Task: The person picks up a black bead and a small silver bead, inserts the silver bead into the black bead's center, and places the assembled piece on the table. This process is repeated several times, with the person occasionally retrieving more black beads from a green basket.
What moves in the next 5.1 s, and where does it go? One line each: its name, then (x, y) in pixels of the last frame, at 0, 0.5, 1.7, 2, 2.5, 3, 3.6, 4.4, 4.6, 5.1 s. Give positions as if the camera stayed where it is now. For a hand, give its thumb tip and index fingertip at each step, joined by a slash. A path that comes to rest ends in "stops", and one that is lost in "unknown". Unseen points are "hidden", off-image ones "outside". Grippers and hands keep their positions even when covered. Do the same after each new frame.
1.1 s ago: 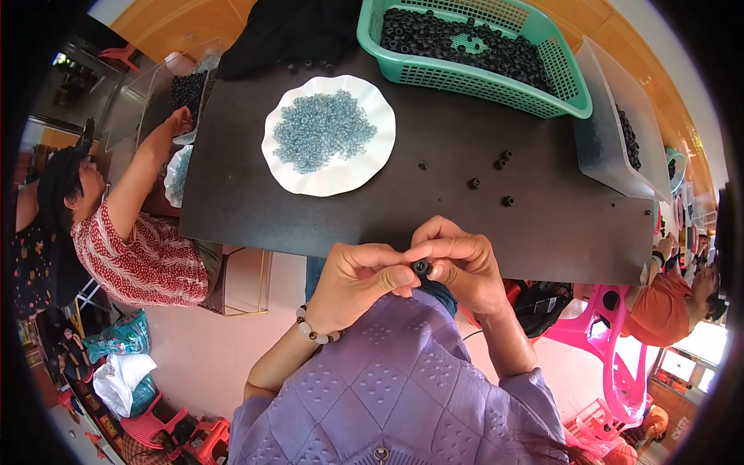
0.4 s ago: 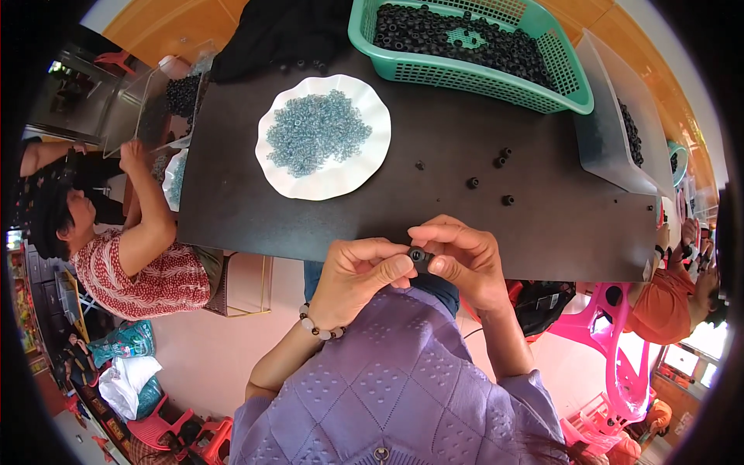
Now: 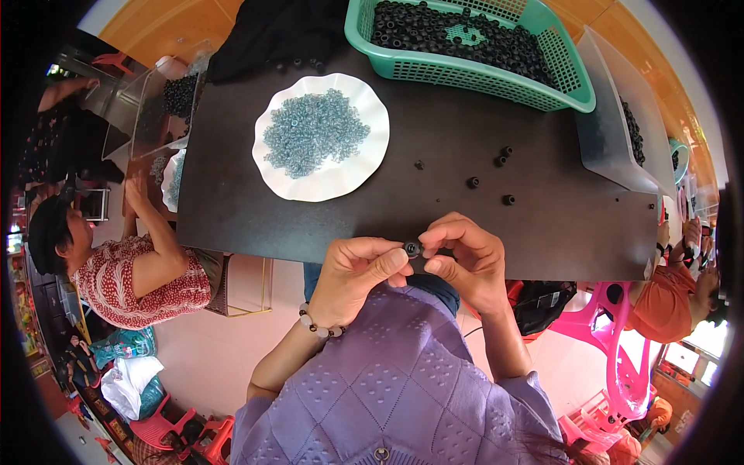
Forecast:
black bead with silver center: (413, 251) (415, 255) (433, 231) (589, 149) hidden hidden hidden hidden hidden hidden
left hand: (397, 255)/(406, 251) (401, 258)/(411, 254) (386, 230)/(400, 236) (377, 228)/(396, 236) (379, 229)/(395, 239) (379, 232)/(397, 238) (380, 233)/(397, 239) (398, 230)/(415, 234) (396, 229)/(414, 232) (391, 232)/(409, 235)
right hand: (425, 267)/(424, 238) (418, 269)/(414, 237) (435, 243)/(435, 221) (591, 158)/(594, 137) (637, 113)/(639, 104) (502, 44)/(501, 39) (468, 40)/(469, 30) (482, 32)/(485, 36) (482, 38)/(481, 40) (473, 23)/(485, 28)

